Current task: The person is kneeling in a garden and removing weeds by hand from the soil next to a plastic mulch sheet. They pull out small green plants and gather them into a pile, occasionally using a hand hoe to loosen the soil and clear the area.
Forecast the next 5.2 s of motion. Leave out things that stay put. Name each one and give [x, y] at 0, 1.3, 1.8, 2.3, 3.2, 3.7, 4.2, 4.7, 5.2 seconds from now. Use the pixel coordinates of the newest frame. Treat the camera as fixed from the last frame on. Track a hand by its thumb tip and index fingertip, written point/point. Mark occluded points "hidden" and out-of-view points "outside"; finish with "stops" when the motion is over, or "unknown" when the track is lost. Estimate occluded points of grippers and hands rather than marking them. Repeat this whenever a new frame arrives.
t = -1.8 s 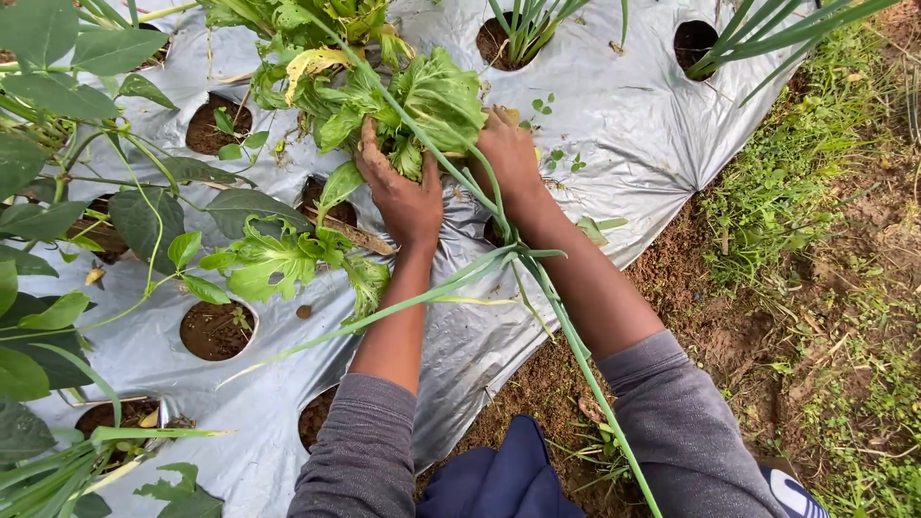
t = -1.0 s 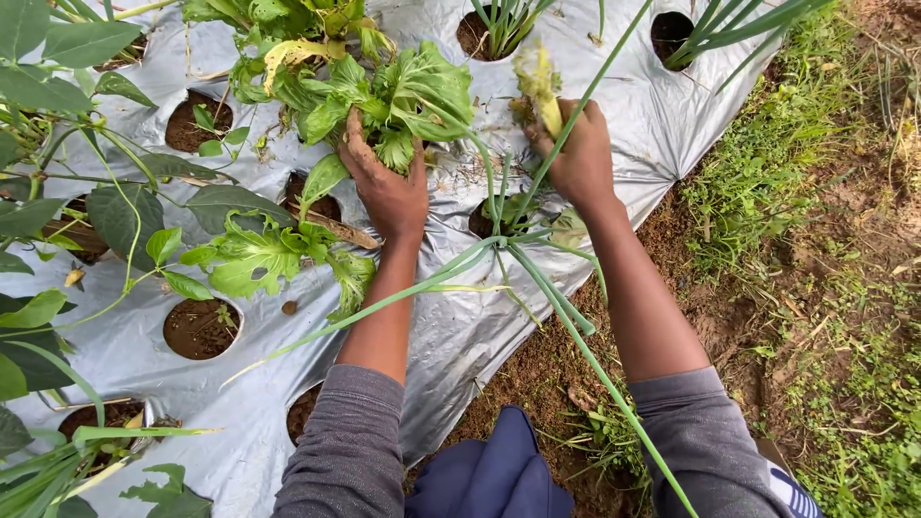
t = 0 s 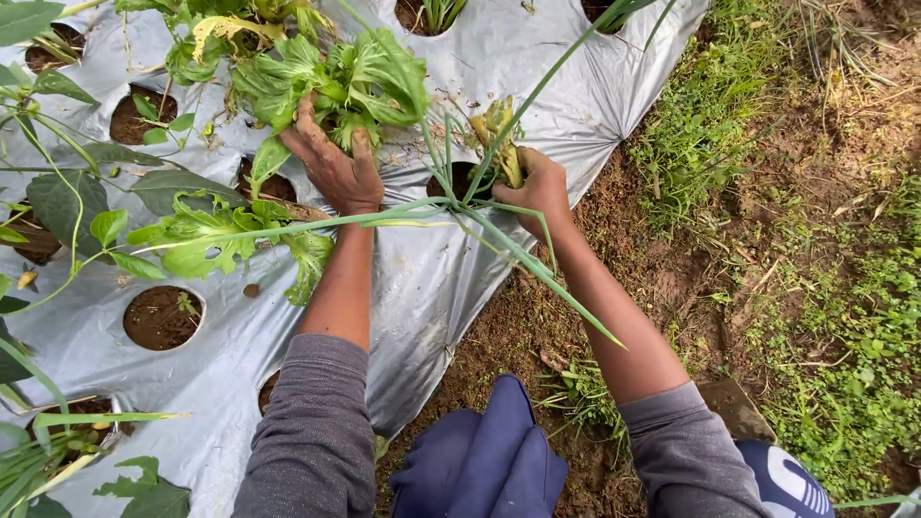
pale yellow-green plant stalk: [502, 144] [678, 336] [660, 379] [644, 414] stops
pile of pulled grassy weeds: [587, 396] [587, 396] [601, 384] [625, 400] stops
left hand: [356, 129]/[307, 97] [553, 362]/[553, 361] [680, 419]/[672, 365] [671, 468]/[672, 405] [591, 402]/[662, 400] [605, 437]/[660, 397] [608, 431]/[672, 391] stops
right hand: [500, 186]/[506, 178] [670, 388]/[670, 373] [648, 412]/[635, 392] [719, 406]/[722, 392] [697, 305]/[699, 298] [647, 383]/[649, 379] [721, 307]/[741, 287] [730, 307]/[724, 304] [718, 294]/[731, 271]

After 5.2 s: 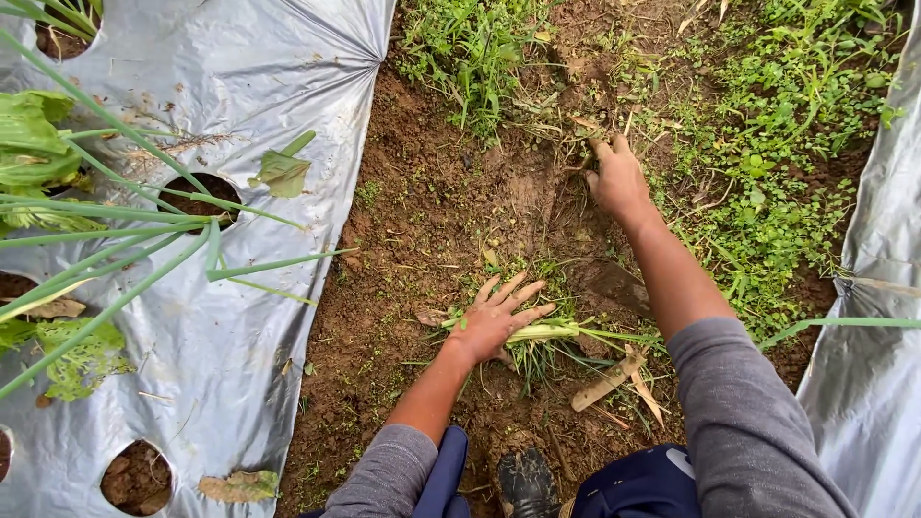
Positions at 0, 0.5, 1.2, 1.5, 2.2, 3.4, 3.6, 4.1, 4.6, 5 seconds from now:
hand hoe with wooden handle: [636, 354] [636, 354] [636, 354] [636, 354] [636, 354] [586, 228] [540, 224] [614, 307] [560, 242] [590, 312]
pile of pulled grassy weeds: [524, 325] [524, 325] [524, 325] [524, 325] [524, 325] [524, 325] [524, 325] [530, 332] [523, 337] [535, 347]
left hand: [507, 362]/[552, 305] [510, 364]/[552, 304] [510, 365]/[551, 306] [511, 368]/[542, 311] [514, 357]/[539, 283] [488, 373]/[532, 317] [492, 375]/[525, 318] [497, 364]/[528, 314] [510, 375]/[538, 313] [507, 371]/[536, 314]
right hand: [589, 176]/[592, 146] [605, 209]/[604, 205] [584, 216]/[581, 223] [544, 290]/[541, 287] [593, 318]/[598, 299] [578, 266]/[577, 269] [537, 255]/[539, 259] [607, 345]/[595, 351] [554, 267]/[549, 278] [583, 341]/[571, 354]

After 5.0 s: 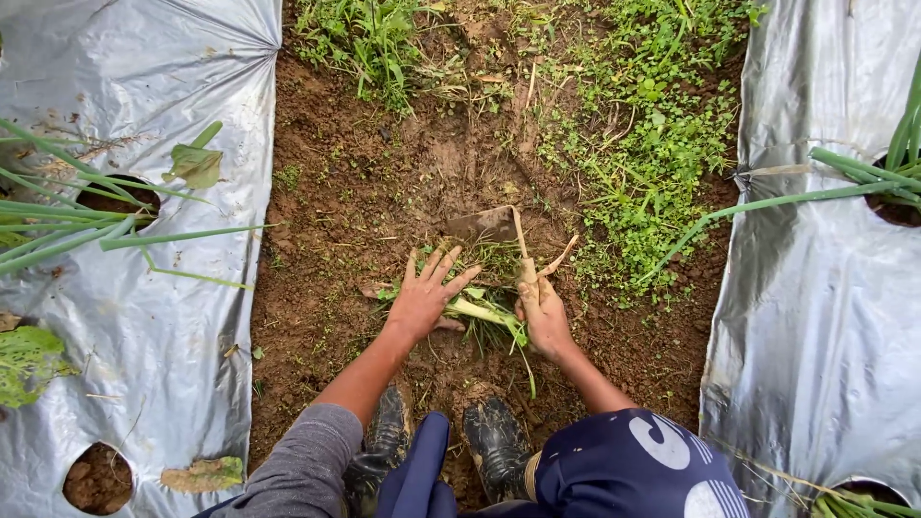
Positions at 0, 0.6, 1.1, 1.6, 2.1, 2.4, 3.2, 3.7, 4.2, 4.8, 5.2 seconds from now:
hand hoe with wooden handle: [524, 253] [538, 191] [534, 209] [541, 126] stops
piece of green onion leaf: hidden hidden hidden hidden hidden hidden hidden [861, 264] [532, 275] [520, 283] [512, 289]
left hand: [461, 328]/[478, 268] [425, 338]/[478, 272] [517, 240]/[554, 228] [532, 146]/[545, 94] [500, 203]/[518, 186] [508, 236]/[527, 209] [519, 248]/[541, 231] [520, 242]/[539, 222] [566, 250]/[566, 243] [546, 293]/[532, 292] [523, 247]/[515, 193]
right hand: [521, 282]/[515, 298] [527, 225]/[529, 231] [575, 335]/[565, 327] [670, 335]/[673, 323] [918, 226]/outside outside [906, 196]/[920, 196] [910, 219]/[914, 205] [571, 294]/[568, 281] [532, 322]/[538, 259] [582, 284]/[587, 252]

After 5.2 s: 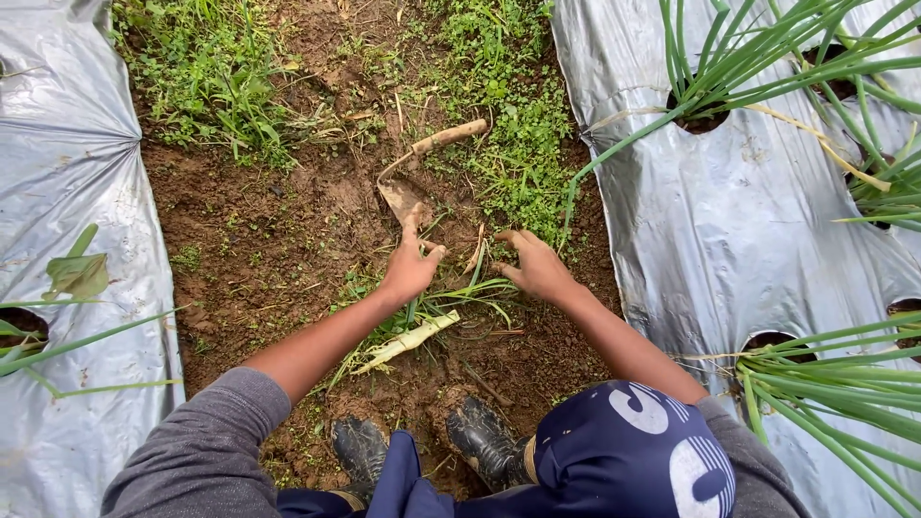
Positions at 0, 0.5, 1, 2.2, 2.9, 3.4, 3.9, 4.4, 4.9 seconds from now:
dry tan leaf strip: [475, 252] [465, 243] hidden [432, 300] stops
piece of green onion leaf: [439, 295] [439, 295] [370, 279] [352, 282] stops
left hand: [439, 251]/[415, 208] [445, 257]/[437, 242] [435, 284]/[440, 271] [418, 343]/[430, 271] stops
right hand: [501, 267]/[496, 238] [480, 264]/[477, 262] [525, 262]/[514, 248] [474, 271]/[474, 258] [509, 267]/[500, 251] [535, 250]/[526, 237] [532, 237]/[527, 228] [508, 270]/[502, 252] [507, 268]/[506, 258]

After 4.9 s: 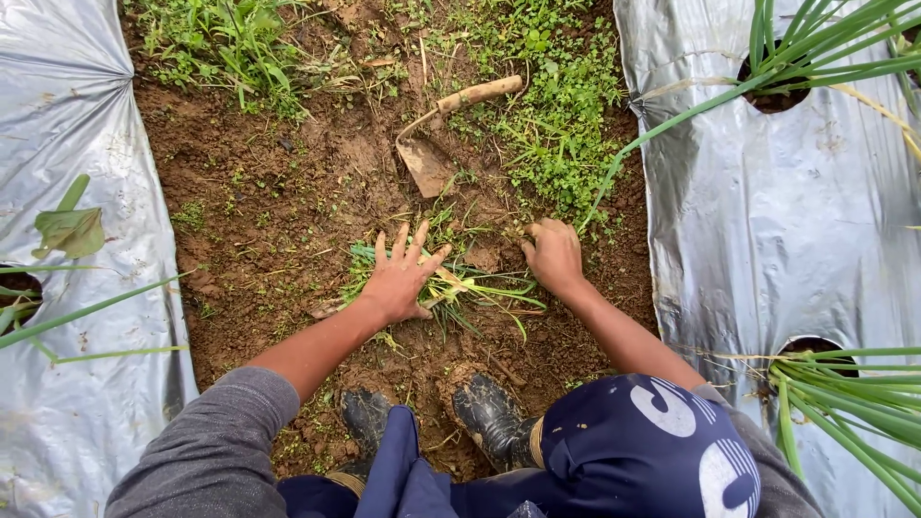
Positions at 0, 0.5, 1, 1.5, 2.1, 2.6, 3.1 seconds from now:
right hand: [527, 245]/[526, 234] [566, 236]/[560, 224] [569, 223]/[562, 215] [589, 237]/[597, 216] [623, 213]/[623, 197] [595, 229]/[598, 210] [599, 237]/[594, 214]

